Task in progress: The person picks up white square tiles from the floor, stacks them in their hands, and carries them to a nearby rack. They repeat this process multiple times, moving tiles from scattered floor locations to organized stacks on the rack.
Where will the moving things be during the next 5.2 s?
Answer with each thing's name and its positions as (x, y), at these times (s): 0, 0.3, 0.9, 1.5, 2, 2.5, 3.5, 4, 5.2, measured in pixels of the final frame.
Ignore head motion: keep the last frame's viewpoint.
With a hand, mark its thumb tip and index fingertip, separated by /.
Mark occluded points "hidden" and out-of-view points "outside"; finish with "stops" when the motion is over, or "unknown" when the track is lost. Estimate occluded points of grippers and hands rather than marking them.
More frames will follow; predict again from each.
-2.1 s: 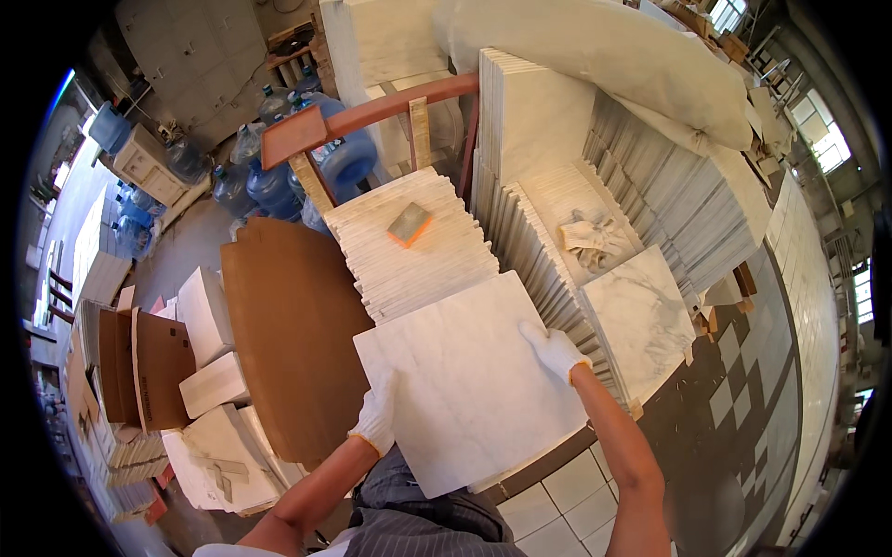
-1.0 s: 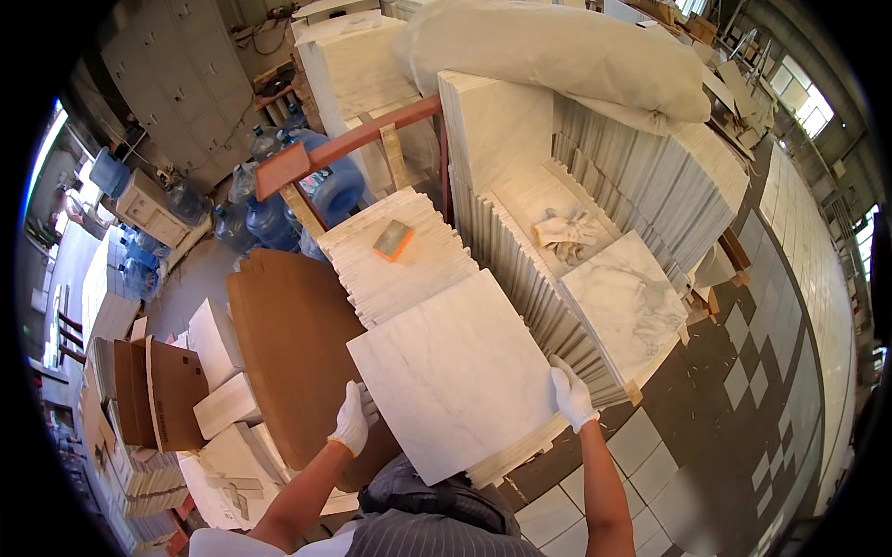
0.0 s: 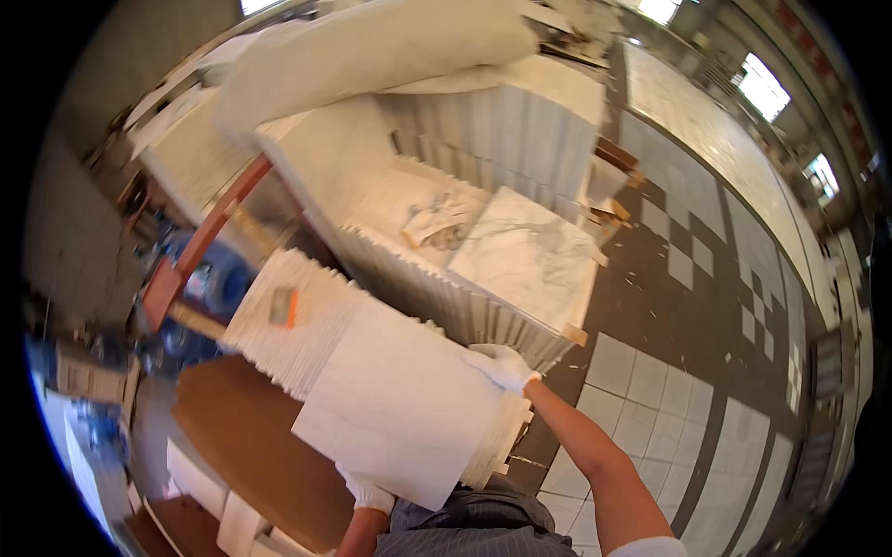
left hand: (344, 453)/(365, 437) (395, 419)/(409, 414) (509, 499)/(506, 492) outside outside (708, 403)/(705, 397) (654, 260)/(649, 265) (650, 244)/(645, 243) (756, 273)/(753, 273)
right hand: (470, 355)/(474, 351) (488, 372)/(502, 354) outside/(567, 550) outside (643, 533)/(633, 528) (675, 467)/(663, 469) (735, 267)/(730, 273) (719, 324)/(712, 332) (778, 328)/(772, 332)

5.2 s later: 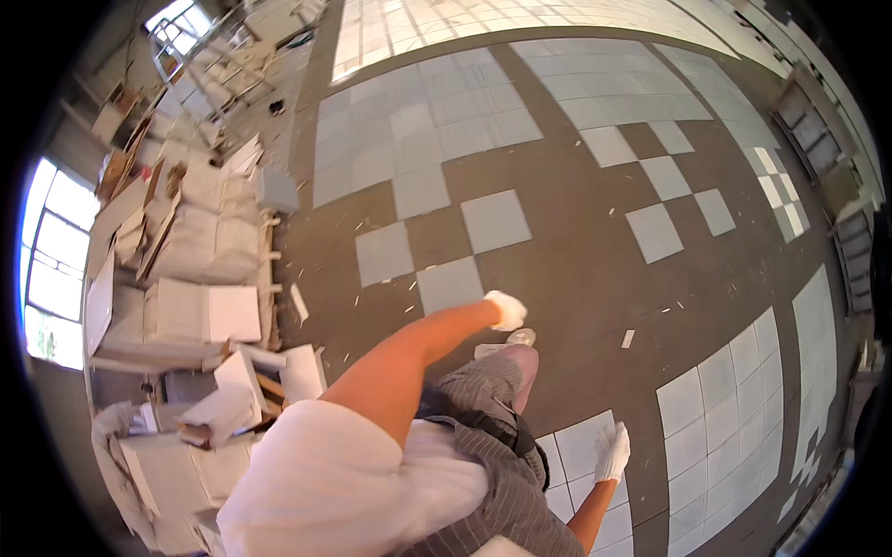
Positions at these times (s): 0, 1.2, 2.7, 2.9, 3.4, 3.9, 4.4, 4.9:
left hand: (509, 326)/(506, 324) (705, 258)/(694, 260) (780, 199)/(777, 199) (792, 191)/(790, 194) (814, 195)/(810, 196) (821, 196)/(816, 195) (823, 196)/(819, 194) (826, 186)/(823, 186)
right hand: (619, 429)/(612, 425) (749, 369)/(739, 371) (825, 256)/(820, 260) (827, 248)/(823, 252) (826, 225)/(822, 230) (827, 212)/(826, 219) (828, 211)/(828, 219) (829, 204)/(827, 209)

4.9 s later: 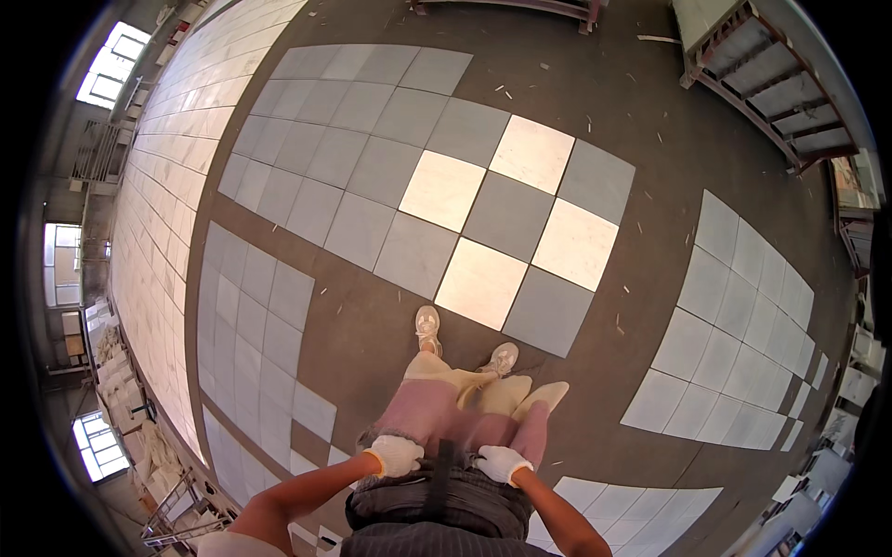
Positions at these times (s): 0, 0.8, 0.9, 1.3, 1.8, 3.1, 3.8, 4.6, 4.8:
white square marble tile: (481, 283) (481, 283) (481, 283) (481, 283) (481, 283) (478, 298) (477, 296) (499, 310) (526, 307)
left hand: (417, 467)/(414, 460) (322, 438)/(325, 438) (324, 441)/(328, 441) (364, 453)/(370, 457) (457, 305)/(459, 300) (485, 264)/(482, 262) (490, 264)/(480, 260) (486, 301)/(488, 296) (511, 303)/(510, 298)
right hand: (474, 462)/(484, 458) (381, 465)/(390, 469) (379, 464)/(387, 467) (399, 458)/(400, 460) (484, 318)/(480, 318) (467, 323)/(459, 322) (467, 323)/(460, 330) (483, 314)/(485, 305) (523, 306)/(521, 296)

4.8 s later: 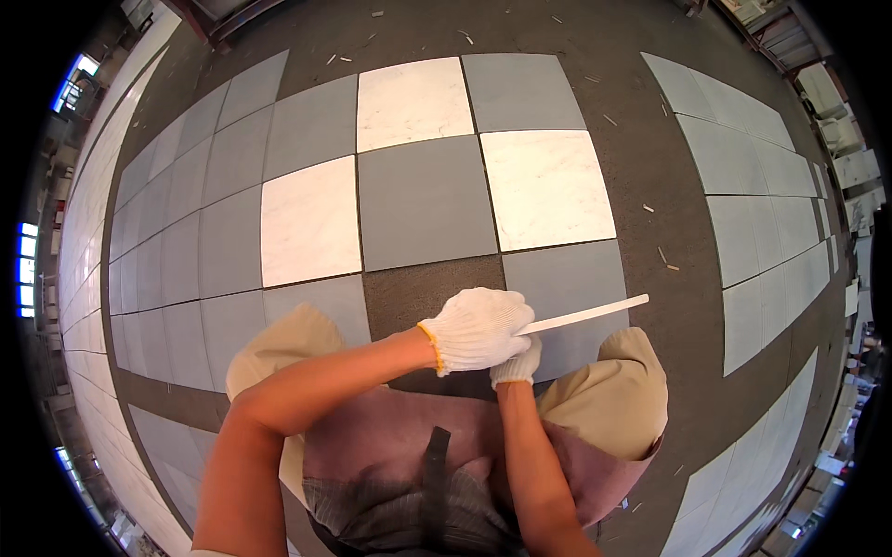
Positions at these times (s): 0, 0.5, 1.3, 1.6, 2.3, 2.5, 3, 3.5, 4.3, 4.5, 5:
white square marble tile: (544, 326) (587, 284) (551, 288) (560, 283) (560, 290) (563, 288) (571, 292) (568, 287) (564, 303) (565, 302) (566, 312)
white square marble tile: (309, 221) (309, 221) (309, 221) (309, 221) (309, 221) (309, 221) (308, 226) (309, 226) (276, 235) (256, 267) (298, 202)
left hand: (522, 343)/(510, 333) (575, 299)/(562, 294) (523, 315)/(529, 296) (522, 317)/(526, 295) (326, 193)/(314, 178) (326, 182)/(315, 168) (324, 168)/(318, 173) (325, 171)/(318, 175) (261, 213)/(259, 211) (222, 261)/(230, 252) (258, 224)/(249, 213)
right hand: (529, 327)/(514, 311) (608, 251)/(617, 255) (574, 262)/(610, 258) (581, 257)/(611, 253) (602, 266)/(600, 266) (610, 267)/(604, 271) (620, 278)/(616, 279) (614, 272)/(609, 276) (612, 294)/(611, 287) (609, 303)/(618, 287) (602, 294)/(621, 282)

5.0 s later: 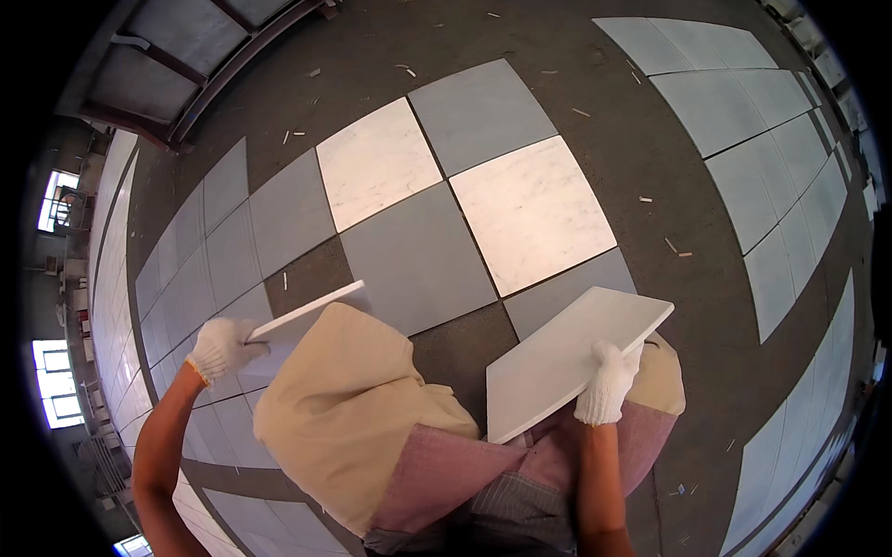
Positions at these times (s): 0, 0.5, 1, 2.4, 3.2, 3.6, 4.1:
white square marble tile: (571, 362) (571, 352) (585, 350) (577, 351) (636, 334) (644, 329) (635, 336)
white square marble tile: (295, 315) (481, 276) (576, 321) (573, 343) (638, 328) (650, 325) (632, 328)
left hand: (266, 353)/(255, 342) (432, 313)/(409, 297) (552, 363)/(522, 356) (525, 404)/(519, 382) (594, 371)/(589, 348) (595, 363)/(587, 342) (549, 390)/(531, 344)
right hand: (603, 343)/(625, 318) (599, 320)/(630, 310) (619, 320)/(635, 310) (661, 274)/(636, 291) (711, 291)/(691, 276) (636, 309)/(682, 311) (632, 316)/(681, 314)

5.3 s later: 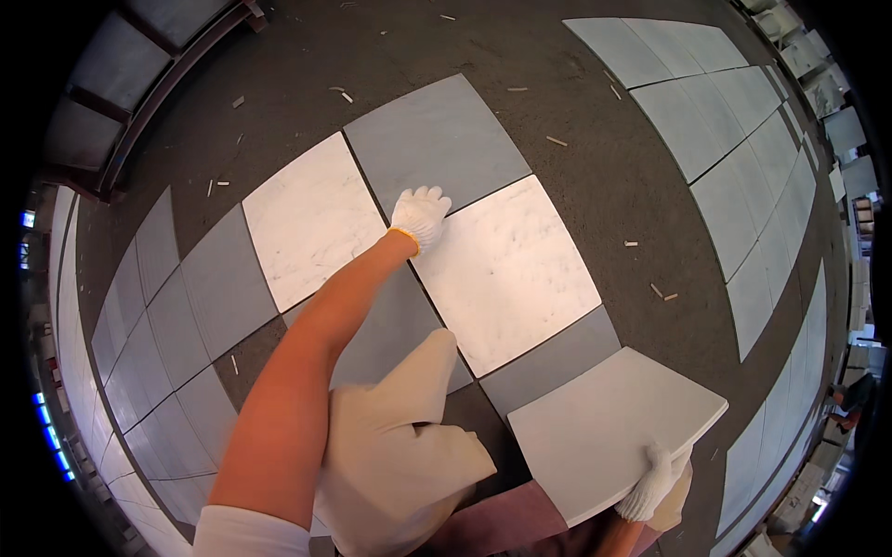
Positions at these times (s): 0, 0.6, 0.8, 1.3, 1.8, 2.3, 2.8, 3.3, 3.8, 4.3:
white square marble tile: (616, 437) (616, 435) (614, 437) (618, 437) (622, 437) (623, 443) (634, 444) (628, 450) (638, 455) (643, 460)
white square marble tile: (612, 432) (612, 431) (610, 433) (614, 434) (619, 433) (618, 437) (629, 438) (624, 443) (635, 449) (641, 453)
white square marble tile: (507, 272) (507, 272) (507, 272) (507, 272) (505, 269) (525, 271) (588, 342) (604, 373) (620, 401) (623, 432)
left hand: (440, 224)/(441, 209) (438, 216)/(441, 196) (434, 218)/(441, 196) (439, 203)/(440, 191) (484, 211)/(451, 203) (513, 254)/(508, 240) (588, 372)/(605, 314) (608, 404)/(637, 352) (634, 434)/(648, 383) (640, 455)/(607, 436)
right hand: (655, 450)/(679, 424) (653, 453)/(677, 430) (656, 458)/(677, 435) (656, 462)/(677, 439) (654, 462)/(677, 439) (651, 462)/(678, 443) (656, 437)/(678, 422) (666, 443)/(679, 431) (673, 443)/(681, 429) (659, 436)/(684, 423)

